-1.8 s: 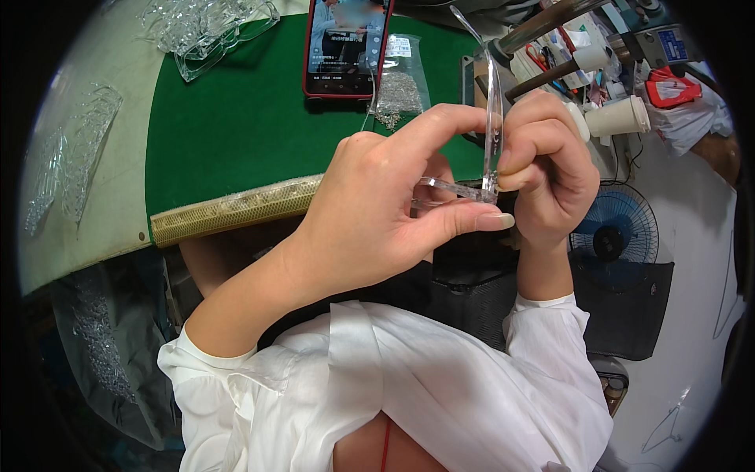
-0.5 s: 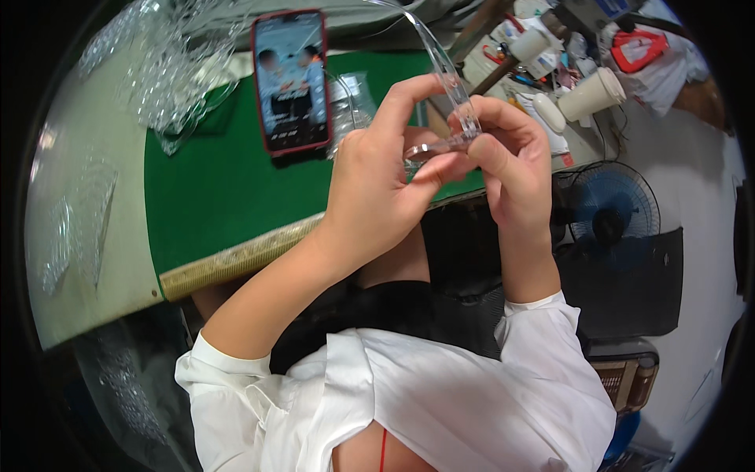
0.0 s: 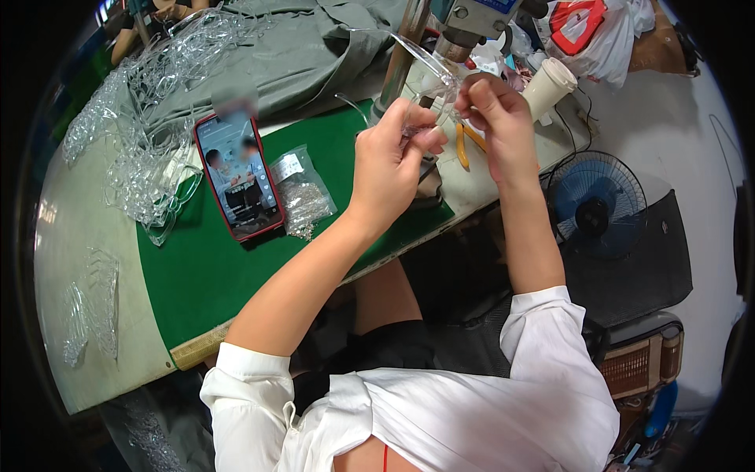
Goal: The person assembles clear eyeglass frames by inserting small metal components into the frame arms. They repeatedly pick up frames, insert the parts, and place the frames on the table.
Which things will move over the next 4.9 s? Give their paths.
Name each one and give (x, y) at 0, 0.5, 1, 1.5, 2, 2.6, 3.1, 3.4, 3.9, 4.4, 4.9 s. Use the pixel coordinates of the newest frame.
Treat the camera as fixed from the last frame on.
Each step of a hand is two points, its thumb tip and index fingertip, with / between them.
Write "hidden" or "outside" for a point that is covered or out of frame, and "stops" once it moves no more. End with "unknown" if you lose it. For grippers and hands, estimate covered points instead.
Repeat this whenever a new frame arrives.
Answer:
clear eyeglass frame: (434, 106) (444, 95) (356, 184) (158, 366) (157, 330) (176, 333) (258, 343) (347, 302) stops
left hand: (432, 129)/(430, 125) (441, 117)/(439, 114) (349, 227)/(363, 136) (107, 329)/(97, 309) (162, 338)/(143, 275) (164, 352)/(147, 264) (274, 361)/(232, 249) (372, 313)/(330, 227) (371, 309)/(335, 228) stops
right hand: (471, 82)/(460, 90) (670, 54)/(644, 32) (495, 88)/(480, 56) (352, 251)/(339, 248) (348, 243)/(340, 239) (338, 249)/(342, 244) (350, 231)/(354, 232) (336, 287)/(346, 260) stops

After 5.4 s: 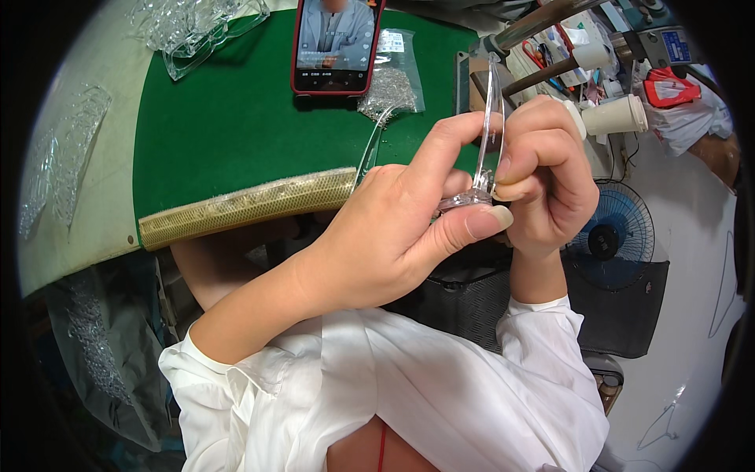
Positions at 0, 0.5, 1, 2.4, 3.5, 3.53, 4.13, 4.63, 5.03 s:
clear eyeglass frame: (472, 196) (475, 192) (482, 193) (571, 83) (448, 92) (383, 102) hidden hidden hidden
stack of clear eyeglass arms: (78, 149) (78, 149) (78, 149) (78, 149) (78, 149) (78, 149) (78, 149) (50, 156) hidden
left hand: (503, 223)/(474, 124) (506, 219)/(475, 118) (509, 220)/(481, 117) (559, 105)/(535, 98) (448, 101)/(458, 103) (403, 116)/(420, 120) (64, 198)/(85, 190) (83, 188)/(86, 132) unknown
right hand: (485, 181)/(501, 158) (490, 168)/(502, 155) (490, 180)/(507, 151) (594, 77)/(584, 70) (662, 112)/(683, 107) (636, 110)/(659, 104) (493, 124)/(501, 109) (470, 118)/(472, 107) (469, 118)/(468, 111)

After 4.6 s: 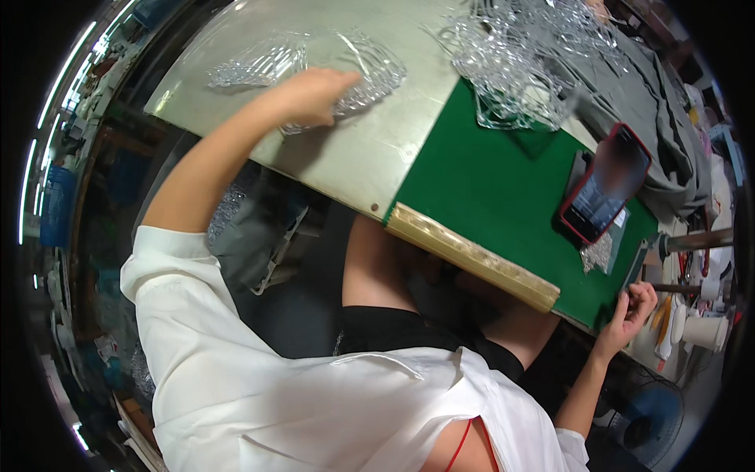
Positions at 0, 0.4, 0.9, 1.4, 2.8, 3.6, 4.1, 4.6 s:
clear eyeglass frame: hidden hidden hidden hidden (412, 20) (526, 277) (528, 290) (540, 295)
stack of clear eyeglass arms: (368, 78) (283, 21) (245, 76) (243, 70) stops
left hand: (325, 116)/(358, 77) (245, 27)/(274, 12) (200, 70)/(221, 65) (510, 34)/(480, 6) outside (538, 305)/(559, 223) (536, 316)/(564, 248) (551, 320)/(571, 236)
right hand: (626, 293)/(631, 286) (625, 291)/(627, 286) (620, 291)/(623, 288) (615, 289)/(619, 287) (600, 299)/(604, 288) (583, 283)/(588, 277) (579, 278)/(586, 277) (578, 278)/(584, 278)

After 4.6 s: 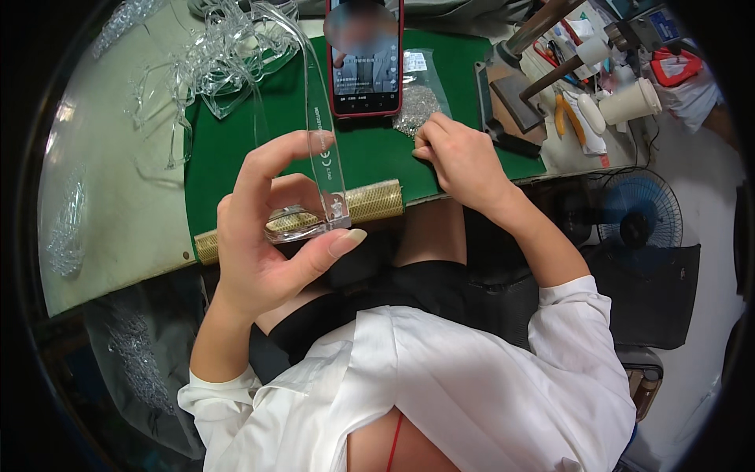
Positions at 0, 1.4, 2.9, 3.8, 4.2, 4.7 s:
clear eyeglass frame: (313, 224) (413, 225) (477, 213) (471, 203) (468, 199) (465, 191)
left hand: (355, 238)/(306, 133) (434, 241)/(414, 129) (491, 237)/(479, 140) (490, 231)/(474, 127) (492, 228)/(476, 128) (491, 220)/(472, 125)
right hand: (423, 151)/(430, 145) (453, 137)/(461, 138) (495, 194)/(503, 170) (504, 194)/(509, 162) (488, 263)/(483, 156) (498, 274)/(489, 137)

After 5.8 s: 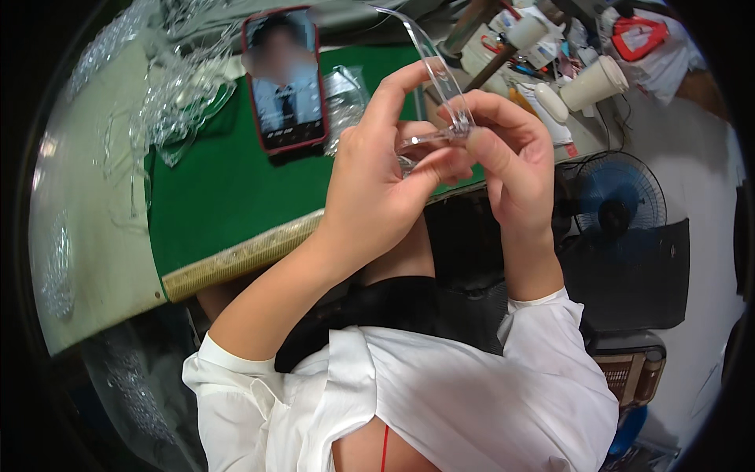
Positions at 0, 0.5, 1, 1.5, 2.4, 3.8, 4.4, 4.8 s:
clear eyeglass frame: (439, 135) (514, 57) (522, 47) (465, 88) (179, 293) (197, 270) (407, 233) (409, 227)
left hand: (459, 156)/(437, 77) (501, 84)/(501, 78) (510, 68)/(509, 64) (465, 119)/(460, 54) (143, 285)/(145, 194) (182, 287)/(181, 170) (439, 248)/(392, 134) (436, 240)/(394, 136)
right hand: (468, 134)/(448, 108) (542, 52)/(530, 53) unknown

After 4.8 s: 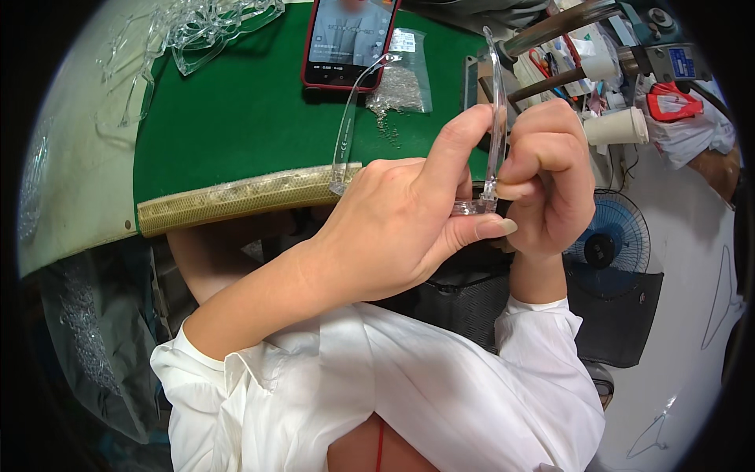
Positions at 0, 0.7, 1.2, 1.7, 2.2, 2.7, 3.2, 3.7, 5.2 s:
clear eyeglass frame: (477, 204) (477, 208) (475, 205) (484, 204) (547, 120) (583, 85) (576, 86) (158, 164) hidden
left hand: (492, 225)/(480, 108) (500, 231)/(478, 122) (502, 230)/(473, 121) (514, 233)/(482, 119) (532, 137)/(520, 113) (570, 102)/(551, 95) (577, 99)/(555, 97) (125, 163)/(154, 157) (92, 153)/(143, 63)
right hand: (486, 178)/(507, 159) (489, 181)/(504, 159) (483, 183)/(501, 157) (494, 194)/(527, 149) (578, 114)/(559, 100) (615, 83)/(595, 75) (710, 198)/(713, 180) (574, 143)/(588, 133) (404, 138)/(414, 126)

